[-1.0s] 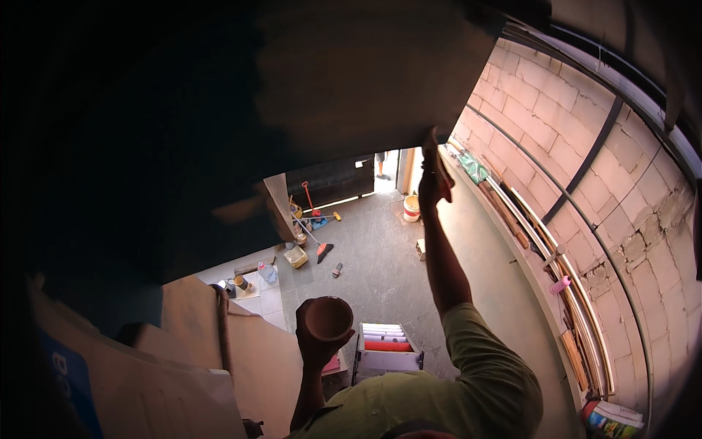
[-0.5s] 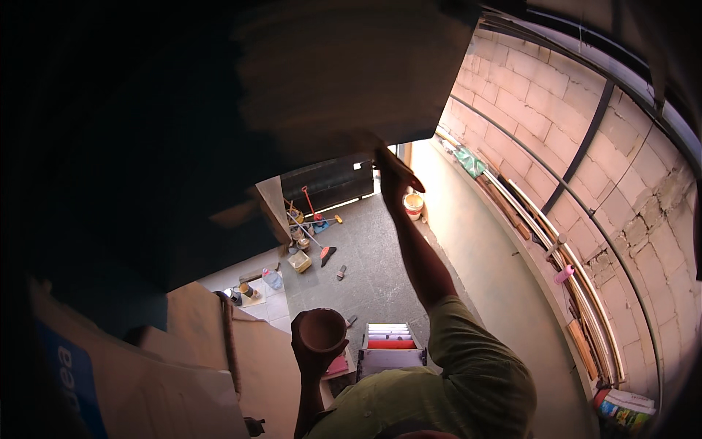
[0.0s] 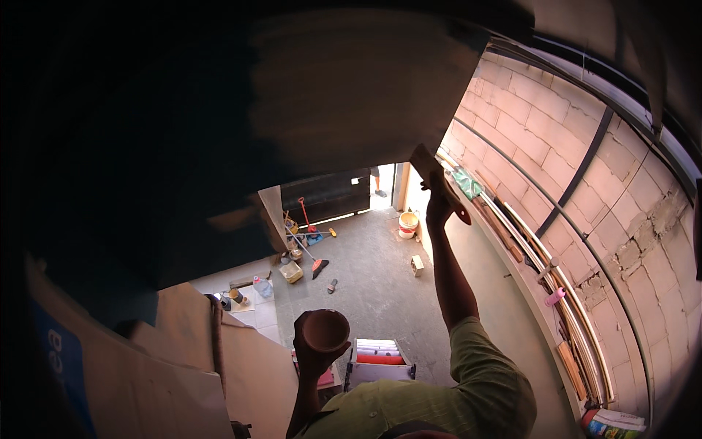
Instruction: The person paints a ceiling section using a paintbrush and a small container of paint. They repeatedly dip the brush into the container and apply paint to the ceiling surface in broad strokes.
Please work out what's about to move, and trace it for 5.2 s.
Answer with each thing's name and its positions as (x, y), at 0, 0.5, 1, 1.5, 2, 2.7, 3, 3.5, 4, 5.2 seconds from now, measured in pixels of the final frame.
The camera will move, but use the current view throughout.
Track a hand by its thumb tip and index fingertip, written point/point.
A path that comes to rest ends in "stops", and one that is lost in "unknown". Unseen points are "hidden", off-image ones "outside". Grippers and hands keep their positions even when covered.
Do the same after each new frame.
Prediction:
paintbrush with red-tipped handle: (439, 183) (342, 175) (465, 179) (395, 151) (471, 184) (320, 155) (425, 161) (467, 215) (309, 192) (334, 169)
small round paint container: (325, 331) (316, 332) (323, 330) (320, 330) (317, 327) (316, 327) (332, 318) (330, 317) (316, 328) (321, 324)
left hand: (346, 344)/(315, 315) (343, 345)/(308, 316) (346, 341)/(312, 315) (345, 342)/(313, 314) (342, 338)/(310, 310) (339, 337)/(308, 311) (356, 333)/(323, 302) (355, 332)/(322, 299) (339, 339)/(307, 312) (349, 338)/(312, 307)
right hand: (433, 177)/(434, 171) (325, 174)/(328, 161) (461, 172)/(458, 168) (381, 149)/(381, 139) (469, 180)/(471, 174) (301, 153)/(302, 138) (412, 155)/(416, 145) (462, 211)/(463, 208) (286, 187)/(287, 173) (317, 169)/(321, 152)

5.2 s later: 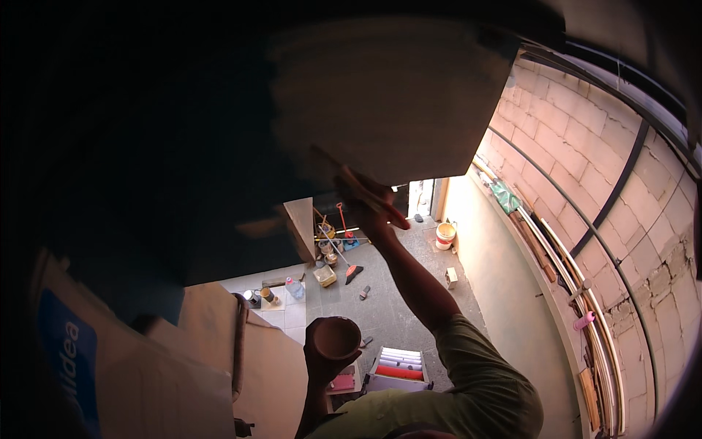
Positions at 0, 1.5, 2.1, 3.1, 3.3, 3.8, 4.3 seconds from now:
paintbrush with red-tipped handle: (358, 185) (452, 360) (464, 333) (415, 347) (395, 350) (391, 354) (425, 348)
small round paint container: (336, 338) (365, 352) (388, 362) (380, 361) (381, 362) (381, 361) (375, 352)
left hand: (362, 355)/(328, 322) (384, 368)/(361, 333) (401, 378)/(387, 343) (398, 383)/(376, 334) (399, 384)/(379, 337) (400, 384)/(379, 338) (395, 371)/(372, 328)
right hand: (340, 185)/(345, 169) (453, 352)/(452, 351) (468, 330)/(463, 326) (402, 365)/(395, 347) (398, 365)/(389, 351) (388, 371)/(391, 358) (400, 357)/(403, 340)

